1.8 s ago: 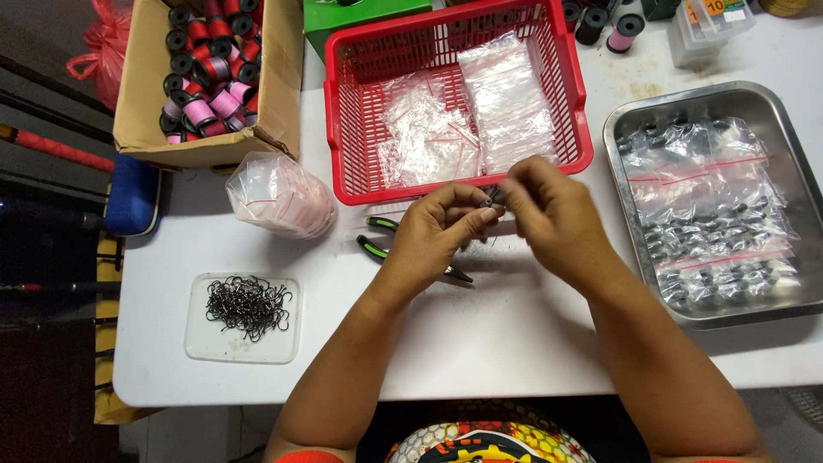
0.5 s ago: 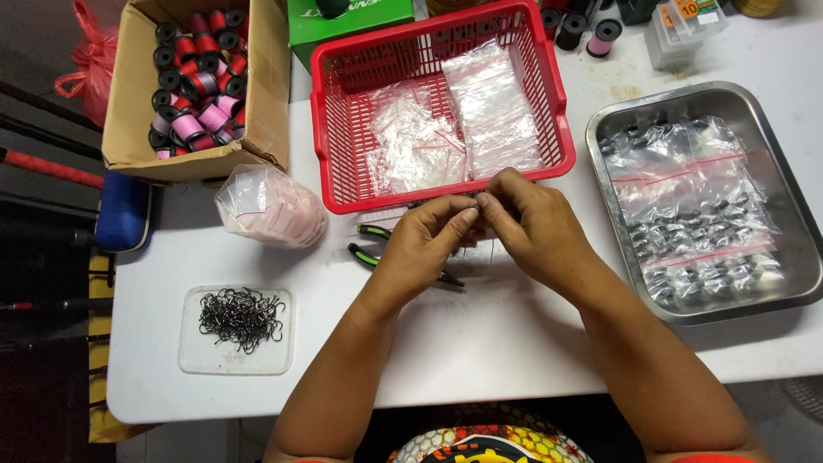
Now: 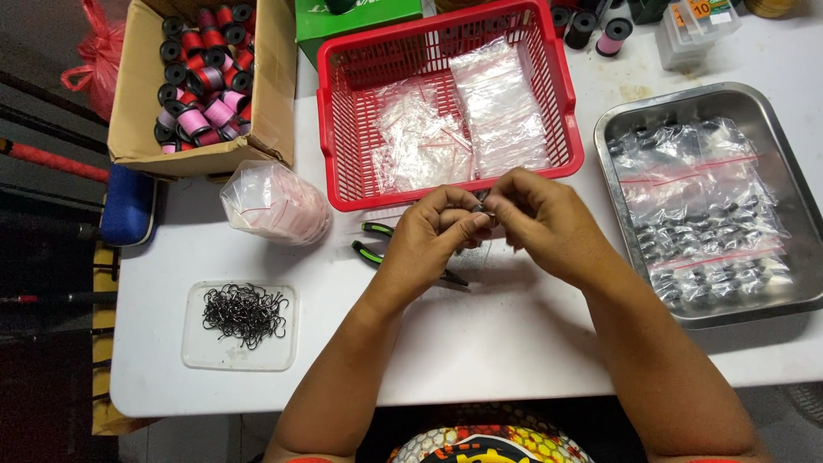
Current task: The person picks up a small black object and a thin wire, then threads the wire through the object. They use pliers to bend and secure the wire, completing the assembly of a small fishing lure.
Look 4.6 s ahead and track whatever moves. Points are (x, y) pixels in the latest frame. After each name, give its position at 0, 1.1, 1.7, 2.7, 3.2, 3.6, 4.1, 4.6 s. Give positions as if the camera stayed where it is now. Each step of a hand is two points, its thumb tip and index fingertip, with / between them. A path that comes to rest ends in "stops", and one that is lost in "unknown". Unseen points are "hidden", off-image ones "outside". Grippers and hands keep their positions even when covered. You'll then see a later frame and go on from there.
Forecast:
small black oval sinker: (481, 207) (482, 206) (485, 210) (489, 212) (498, 212) (491, 212) (489, 207) (478, 205)
thin bent wire: (489, 244) (493, 247) (492, 218) (502, 205) (539, 170) (536, 168) (536, 165) (540, 186)
left hand: (484, 216)/(482, 205) (486, 214)/(486, 206) (486, 214)/(497, 209) (483, 216)/(491, 209) (490, 218)/(503, 201) (491, 220)/(490, 206) (485, 215)/(493, 193) (481, 212)/(474, 202)
right hand: (493, 200)/(491, 204) (489, 201)/(489, 206) (489, 198)/(492, 206) (505, 186)/(503, 196) (581, 141)/(573, 158) (574, 143)/(567, 158) (584, 139)/(583, 153) (553, 151)/(563, 159)

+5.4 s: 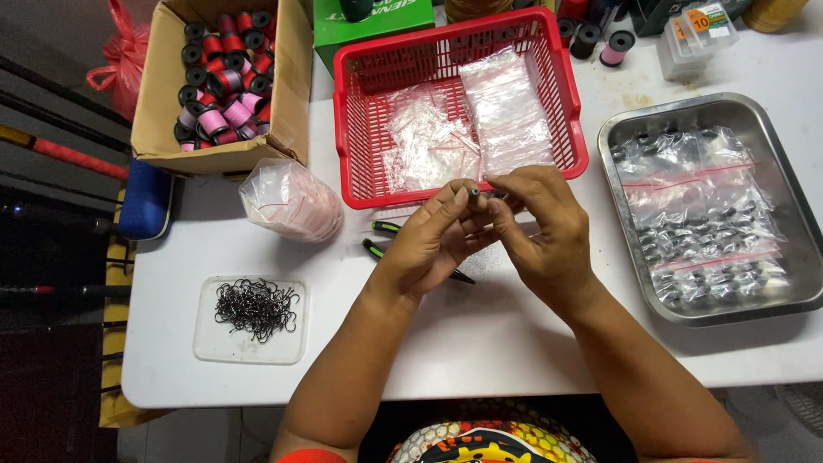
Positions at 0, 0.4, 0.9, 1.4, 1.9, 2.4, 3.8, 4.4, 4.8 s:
small black oval sinker: (473, 194) (475, 209) (504, 224) hidden hidden hidden hidden hidden hidden
left hand: (464, 190)/(478, 191) (466, 203)/(491, 198) (409, 240)/(416, 236) (405, 249)/(407, 235) stops
right hand: (493, 198)/(491, 179) (478, 217)/(478, 195) (499, 231)/(501, 220) (441, 272)/(434, 265) (425, 259)/(422, 260) (426, 259)/(423, 259) (436, 265)/(428, 264) (430, 255)/(423, 258) (433, 264)/(424, 263)

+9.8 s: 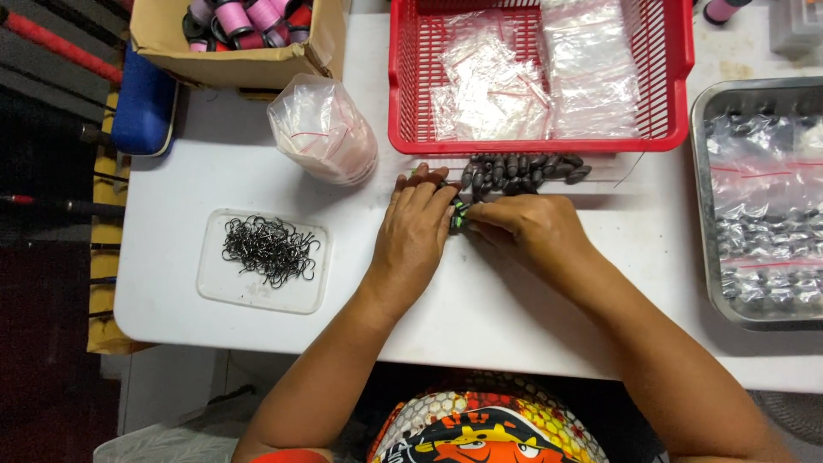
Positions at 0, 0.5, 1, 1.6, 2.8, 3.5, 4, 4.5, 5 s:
green and black pliers: (458, 213) (460, 217) (459, 215) (462, 213) (480, 224) stops
left hand: (455, 208)/(457, 190) (456, 206)/(457, 190) (456, 206)/(459, 189) (458, 205)/(460, 188) (554, 277)/(550, 216) (546, 295)/(542, 236) (516, 267)/(518, 253) (521, 257)/(542, 218) (493, 245)/(502, 218)
right hand: (483, 221)/(467, 216) (486, 234)/(472, 225) (481, 228)/(470, 216) (490, 236)/(481, 225) (552, 207)/(541, 202) (533, 217)/(533, 204) (528, 226)/(546, 208) (531, 229)/(543, 217) (543, 219)/(544, 204)

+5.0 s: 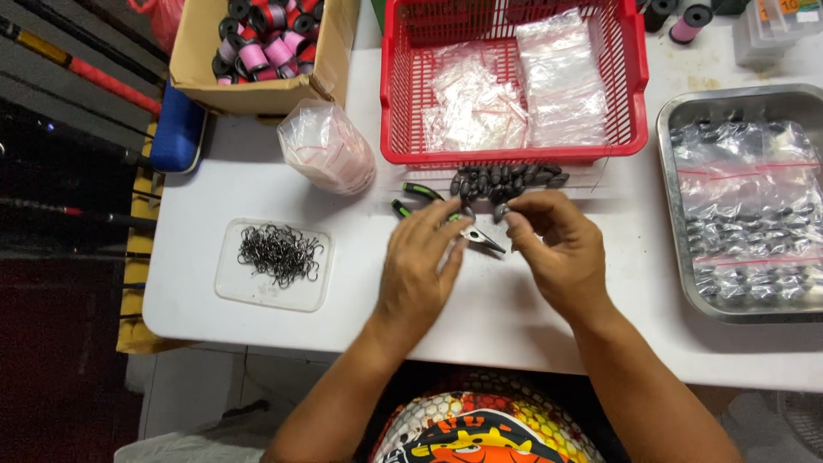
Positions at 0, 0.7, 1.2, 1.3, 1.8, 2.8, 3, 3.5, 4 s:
small black oval sinker: (503, 211) (475, 224) hidden hidden hidden hidden hidden hidden hidden
green and black pliers: (454, 221) (443, 221) stops
left hand: (465, 240)/(472, 216) (432, 216)/(430, 197) stops
right hand: (509, 216)/(510, 203) (477, 227)/(469, 214) (463, 230)/(463, 230) (459, 225)/(459, 225) (469, 232)/(470, 234) (464, 228)/(469, 236) (460, 225)/(465, 234) (472, 226)/(463, 234) (470, 231)/(463, 234)

